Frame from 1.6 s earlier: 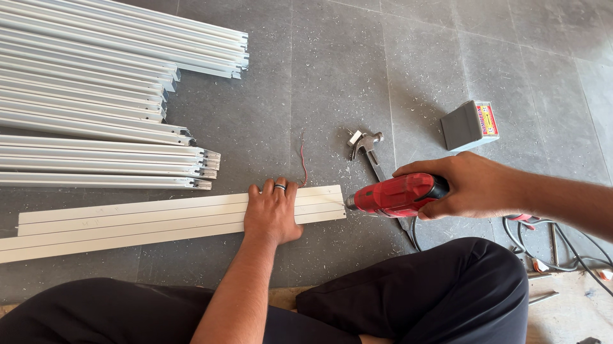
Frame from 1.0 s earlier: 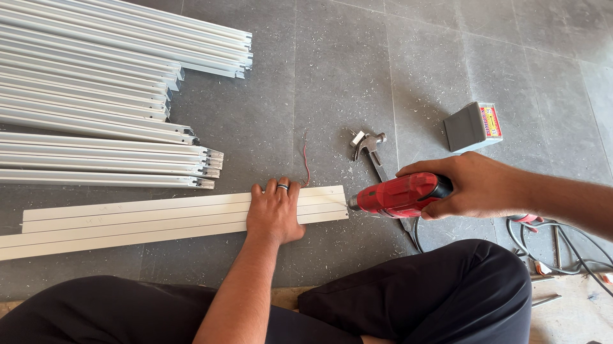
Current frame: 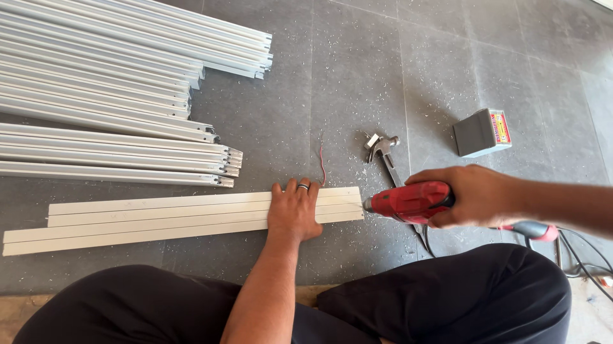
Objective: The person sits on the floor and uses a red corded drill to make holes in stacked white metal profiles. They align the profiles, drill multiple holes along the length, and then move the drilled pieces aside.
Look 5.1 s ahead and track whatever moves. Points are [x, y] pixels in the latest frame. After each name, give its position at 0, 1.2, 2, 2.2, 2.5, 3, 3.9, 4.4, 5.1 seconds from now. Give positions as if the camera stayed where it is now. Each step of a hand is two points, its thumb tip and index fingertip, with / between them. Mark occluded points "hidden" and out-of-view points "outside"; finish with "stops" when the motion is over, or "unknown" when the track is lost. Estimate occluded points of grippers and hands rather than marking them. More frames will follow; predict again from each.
red corded drill: [414, 203] [413, 208] [448, 180] [455, 181] [437, 200] [429, 192] [418, 184] [417, 184] [416, 188]
bunch of four white metal profiles: [195, 220] [195, 216] [199, 214] [199, 213] [200, 213] [201, 213] [202, 216] [208, 214] [199, 217]
left hand: [311, 226]/[312, 190] [311, 225]/[312, 188] [312, 228]/[312, 186] [314, 229]/[309, 186] [324, 231]/[308, 186] [320, 227]/[309, 188] stops
right hand: [429, 231]/[405, 184] [435, 234]/[398, 192] [468, 211]/[432, 161] [469, 212]/[444, 160] [455, 227]/[427, 179] [447, 221]/[419, 175] [431, 204]/[407, 171] [422, 195]/[408, 180] [428, 214]/[409, 174]

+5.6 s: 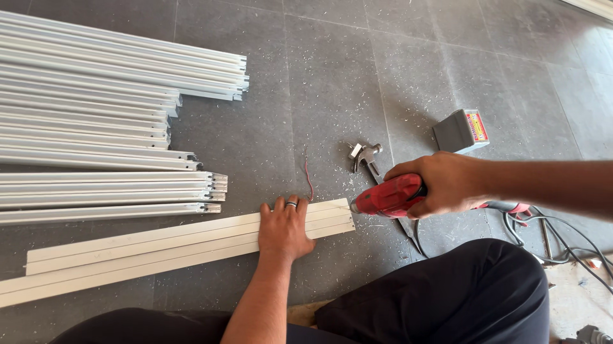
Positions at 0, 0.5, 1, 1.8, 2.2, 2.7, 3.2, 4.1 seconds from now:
red corded drill: [395, 196] [399, 198] [396, 196] [388, 198] [388, 201] [411, 187] [418, 193] [407, 186]
right hand: [410, 221]/[385, 182] [416, 226]/[387, 185] [412, 222]/[381, 183] [413, 221]/[375, 188] [411, 225]/[374, 190] [429, 215]/[393, 175] [434, 219]/[406, 175] [423, 210]/[396, 171]

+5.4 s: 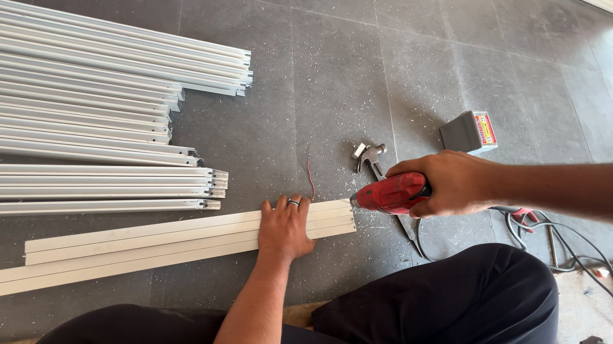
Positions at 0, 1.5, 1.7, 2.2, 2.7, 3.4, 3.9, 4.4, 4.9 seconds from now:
red corded drill: [396, 192] [402, 191] [418, 184] [436, 203] [423, 209] [413, 206] [474, 161] [400, 178] [412, 176]
bunch of four white metal profiles: [186, 242] [192, 240] [194, 238] [197, 235] [194, 235] [189, 234] [194, 231] [200, 231] [241, 202]
left hand: [310, 242]/[302, 203] [309, 243]/[302, 201] [312, 242]/[301, 202] [316, 242]/[299, 202] [314, 241]/[298, 201] [312, 240]/[297, 200] [314, 240]/[298, 198] [294, 251]/[292, 185] [266, 214]/[251, 171]
right hand: [412, 218]/[389, 176] [421, 215]/[389, 174] [435, 210]/[407, 166] [448, 229]/[424, 183] [437, 236]/[410, 192] [432, 229]/[404, 190] [482, 176]/[471, 142] [413, 180]/[398, 174] [425, 178]/[411, 166]

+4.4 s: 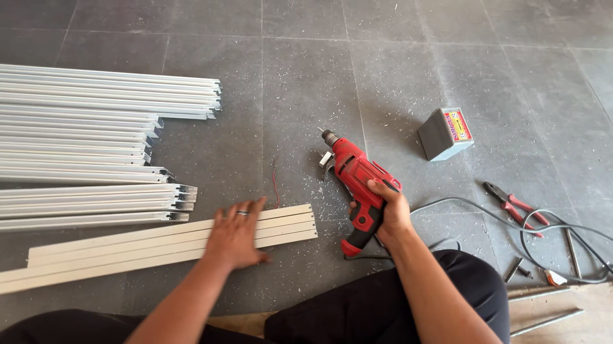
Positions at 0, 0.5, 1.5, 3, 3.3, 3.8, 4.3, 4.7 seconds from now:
red corded drill: [362, 182] [372, 179] [374, 175] [356, 175] [358, 175] [378, 176] [352, 218] [347, 218]
bunch of four white metal profiles: [167, 245] [191, 215] [158, 255] [155, 254] [156, 253] [153, 256] [152, 260] [148, 262]
left hand: [263, 261]/[259, 198] [219, 225]/[200, 186] [113, 227]/[87, 265] [263, 257]/[262, 214] [265, 259]/[259, 210] [268, 245]/[253, 204] stops
right hand: [371, 182]/[364, 178] [382, 180]/[375, 168] [384, 177]/[374, 171] [368, 174]/[357, 167] [369, 173]/[358, 167] [385, 185]/[377, 166] [358, 240]/[347, 200] [355, 241]/[341, 198]

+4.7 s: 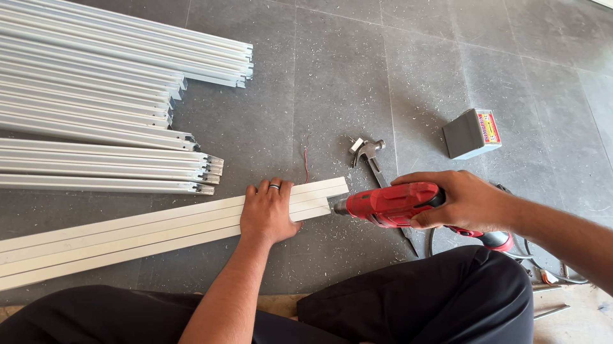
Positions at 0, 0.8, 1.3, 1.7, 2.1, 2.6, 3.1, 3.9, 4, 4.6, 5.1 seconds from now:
red corded drill: [400, 204] [399, 200] [346, 193] [366, 196] [368, 195] [364, 197] [369, 201] [369, 202] [367, 202] [405, 194] [392, 202]
right hand: [410, 227]/[392, 184] [412, 224]/[388, 181] [381, 197]/[343, 187] [388, 220]/[356, 190] [394, 218]/[360, 187] [388, 216]/[356, 183] [395, 221]/[357, 185] [396, 219]/[355, 187] [395, 217]/[354, 188] [428, 223]/[396, 172] [409, 230]/[385, 183]

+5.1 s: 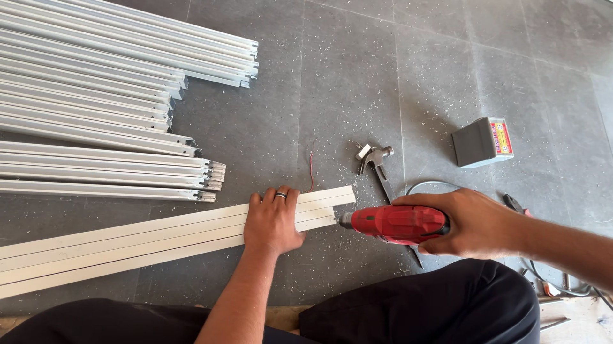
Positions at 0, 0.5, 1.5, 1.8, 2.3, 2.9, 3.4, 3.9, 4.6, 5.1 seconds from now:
red corded drill: [402, 224] [404, 217] [398, 212] [399, 213] [405, 223] [400, 211] [426, 230] [418, 233] [409, 226] [404, 224]
right hand: [420, 255]/[395, 203] [422, 247]/[393, 196] [405, 239]/[389, 193] [409, 238]/[391, 197] [391, 233]/[393, 214] [395, 230]/[393, 205] [433, 255]/[424, 213] [417, 251]/[411, 213] [404, 245]/[403, 206] [397, 238]/[391, 212]

